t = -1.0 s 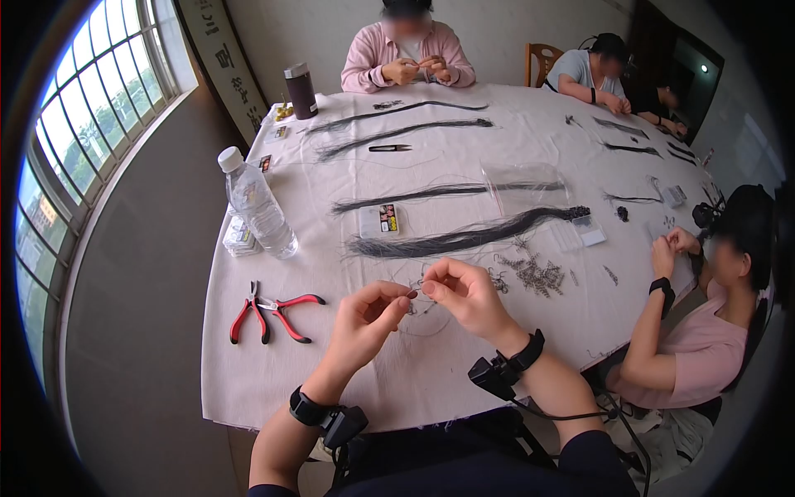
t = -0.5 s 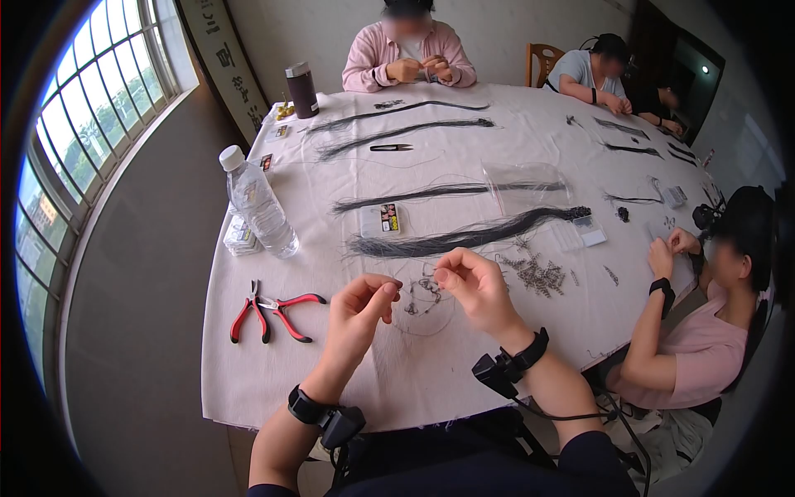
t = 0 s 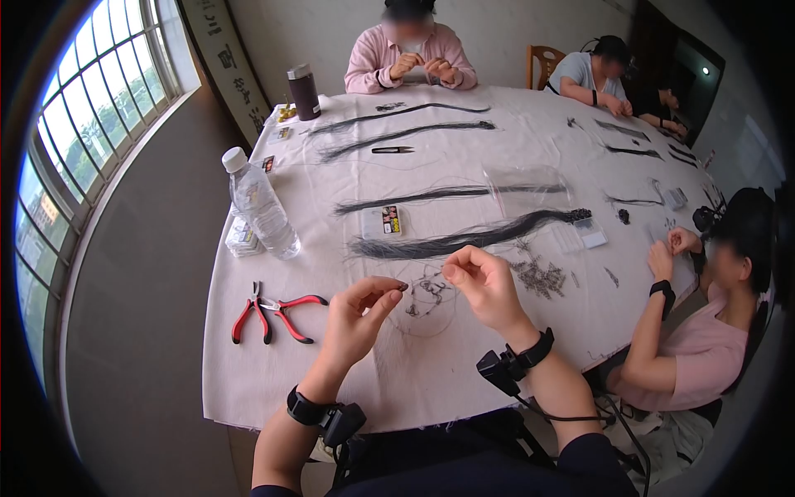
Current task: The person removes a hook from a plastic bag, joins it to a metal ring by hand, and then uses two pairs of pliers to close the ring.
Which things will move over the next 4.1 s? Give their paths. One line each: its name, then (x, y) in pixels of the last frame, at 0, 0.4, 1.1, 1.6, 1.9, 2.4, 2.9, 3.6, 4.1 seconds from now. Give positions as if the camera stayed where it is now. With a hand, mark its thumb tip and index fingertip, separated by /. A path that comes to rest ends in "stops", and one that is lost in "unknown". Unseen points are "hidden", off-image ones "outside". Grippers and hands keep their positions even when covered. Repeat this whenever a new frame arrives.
small metal ring on thin line: (406, 286) (395, 283) (403, 282) (395, 283) (401, 281) (410, 290) (415, 295) (413, 299) (416, 301)
small metal hook: hidden hidden hidden (421, 311) (417, 297) (419, 291) (420, 293) (417, 298) (420, 300)
left hand: (397, 294)/(400, 286) (392, 288)/(390, 275) (398, 293)/(393, 284) (389, 289)/(385, 281) (395, 290)/(391, 281) (405, 297)/(404, 288) (411, 304)/(411, 295) stops
right hand: (446, 269)/(444, 270) (422, 295)/(429, 283) (418, 295)/(418, 287) (433, 318)/(426, 308) (426, 305)/(426, 298) (422, 301)/(427, 282) (423, 298)/(421, 284) (423, 301)/(423, 295) (424, 301)/(423, 298)

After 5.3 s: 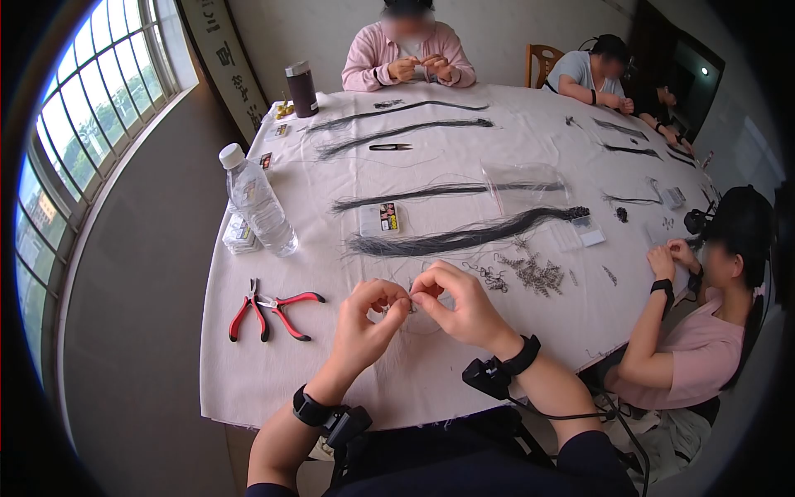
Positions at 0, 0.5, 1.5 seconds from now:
left hand: (405, 305)/(404, 302) (408, 305)/(405, 302) (394, 290)/(394, 290)
right hand: (418, 299)/(418, 293) (421, 298)/(421, 293) (407, 317)/(394, 310)

